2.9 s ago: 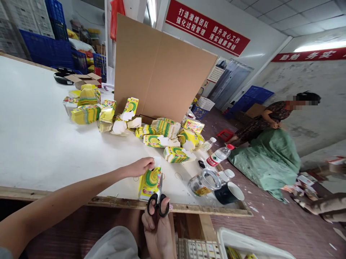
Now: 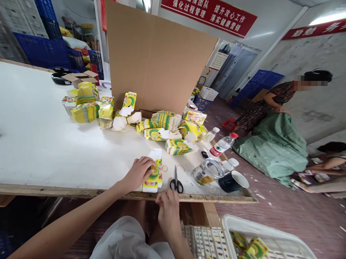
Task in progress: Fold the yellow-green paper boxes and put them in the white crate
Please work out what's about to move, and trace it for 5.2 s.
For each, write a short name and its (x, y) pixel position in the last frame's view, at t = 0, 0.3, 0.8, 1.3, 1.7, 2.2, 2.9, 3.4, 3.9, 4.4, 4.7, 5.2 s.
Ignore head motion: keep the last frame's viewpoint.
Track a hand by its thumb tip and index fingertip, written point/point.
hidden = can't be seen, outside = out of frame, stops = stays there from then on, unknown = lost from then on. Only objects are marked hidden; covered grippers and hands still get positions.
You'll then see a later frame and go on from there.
yellow-green paper box: hidden hidden (171, 189) (174, 180) (171, 194) (169, 205) (181, 214) (178, 231) (176, 226) (179, 234) (228, 232) hidden
left hand: (152, 169)/(156, 168) (153, 175)/(159, 173) (160, 187)/(160, 168) (157, 169)/(157, 172) (166, 193)/(173, 186) (172, 201)/(177, 196) (178, 219)/(174, 190) (181, 229)/(183, 198) (179, 224)/(182, 197) (184, 226)/(183, 201) (175, 209)/(177, 186) (162, 201)/(173, 198)
right hand: (164, 203)/(157, 205) (166, 206)/(160, 209) (176, 193)/(176, 190) (180, 186)/(177, 185) (179, 197)/(178, 194) (178, 212)/(177, 204) (190, 218)/(194, 199) (197, 215)/(191, 198) (180, 212)/(180, 201) (185, 214)/(183, 201) (231, 226)/(231, 224) (175, 189)/(169, 193)

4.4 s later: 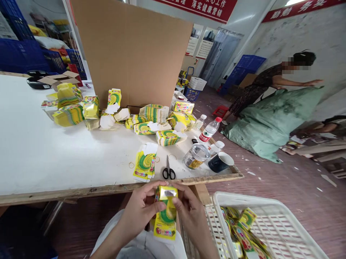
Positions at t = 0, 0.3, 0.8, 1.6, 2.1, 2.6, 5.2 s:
yellow-green paper box: (167, 212) (208, 202) hidden hidden hidden hidden hidden
yellow-green paper box: hidden hidden (156, 170) (161, 192) (164, 195) (164, 212) hidden
left hand: (169, 204)/(169, 183) (162, 192)/(163, 172) (151, 187)/(160, 183) (159, 192)/(167, 183) (159, 194)/(156, 174) (162, 205)/(163, 180) (157, 192)/(156, 168)
right hand: (171, 194)/(170, 184) (210, 196)/(211, 195) (162, 174)/(158, 179) (164, 196)/(164, 194) (170, 196)/(174, 181) (179, 191)/(175, 184) unknown

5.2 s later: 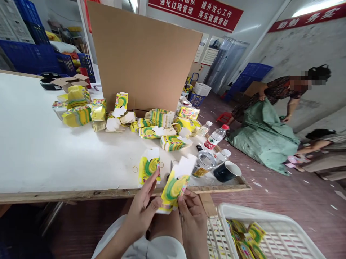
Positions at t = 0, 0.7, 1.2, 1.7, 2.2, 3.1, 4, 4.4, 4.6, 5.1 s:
yellow-green paper box: hidden (168, 196) (172, 196) (174, 217) (172, 213) (264, 241) hidden hidden hidden hidden
yellow-green paper box: hidden hidden hidden hidden hidden hidden (168, 207) (179, 207) (174, 198) (169, 211)
left hand: (164, 201)/(163, 176) (166, 195)/(171, 186) (169, 203)/(163, 175) (172, 225)/(172, 192) (172, 211)/(175, 188) (158, 189)/(161, 171) (162, 208)/(175, 200) (166, 199)/(171, 188) (174, 205)/(178, 192) (168, 206)/(174, 206)

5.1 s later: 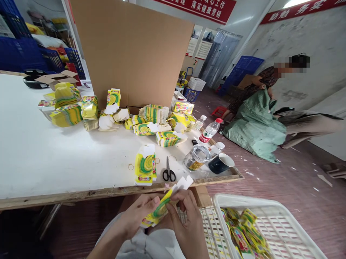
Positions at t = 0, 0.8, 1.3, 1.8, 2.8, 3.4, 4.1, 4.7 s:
yellow-green paper box: (164, 205) (168, 194) (169, 215) (170, 210) (172, 217) (230, 225) stops
yellow-green paper box: hidden hidden hidden hidden hidden (152, 169) (164, 196) (168, 193)
left hand: (162, 200)/(169, 200) (164, 196)/(163, 182) (168, 213)/(169, 194) (169, 208)/(171, 186) (174, 206)/(178, 195) (151, 189)/(162, 183) (162, 201)/(167, 182) (162, 193)/(160, 177)
right hand: (172, 201)/(171, 201) (173, 198)/(173, 194) (182, 204)/(178, 190) (189, 199)/(181, 192) (183, 201)/(183, 201) (186, 189)/(178, 190) (167, 200)/(167, 193) (169, 199)/(170, 195)

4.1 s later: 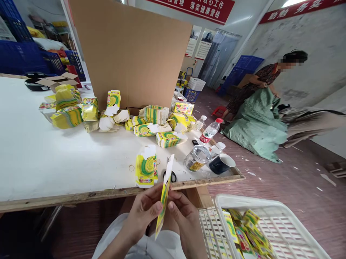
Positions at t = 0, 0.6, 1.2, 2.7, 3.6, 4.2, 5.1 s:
yellow-green paper box: (164, 197) (169, 195) (171, 219) (173, 215) hidden hidden hidden
yellow-green paper box: hidden hidden hidden hidden (173, 182) (163, 194) (171, 218)
left hand: (162, 203)/(167, 183) (163, 194)/(161, 178) (168, 226)/(167, 197) (173, 211)/(175, 192) (163, 200)/(169, 189) (162, 193)/(168, 186) (168, 217)/(169, 194)
right hand: (167, 201)/(167, 194) (169, 200)/(171, 196) (181, 203)/(178, 207) (181, 199)/(179, 194) (175, 191)/(175, 186) (170, 200)/(168, 195) (182, 200)/(178, 201)

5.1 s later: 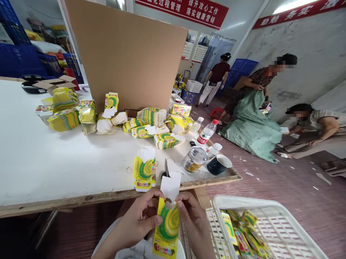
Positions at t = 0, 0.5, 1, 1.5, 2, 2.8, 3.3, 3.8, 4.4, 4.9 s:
yellow-green paper box: (168, 219) (166, 211) (163, 209) (162, 210) (170, 215) hidden hidden hidden hidden hidden
yellow-green paper box: hidden hidden hidden hidden hidden (175, 184) (161, 198) (164, 194) (166, 215) (170, 217)
left hand: (165, 219)/(166, 196) (164, 206)/(167, 186) (162, 204)/(167, 185) (165, 208)/(168, 187) (166, 207)/(169, 191) (165, 211)/(170, 196) (160, 201)/(167, 189) (159, 193)/(153, 175) (162, 213)/(165, 189) (165, 213)/(164, 184)
right hand: (178, 201)/(175, 202) (176, 202)/(173, 191) (169, 198)/(171, 190) (166, 199)/(170, 188) (183, 200)/(183, 198) (175, 195)/(173, 190) (168, 202)/(168, 197) (168, 199)/(169, 198) (176, 204)/(170, 195) (184, 198)/(178, 188)

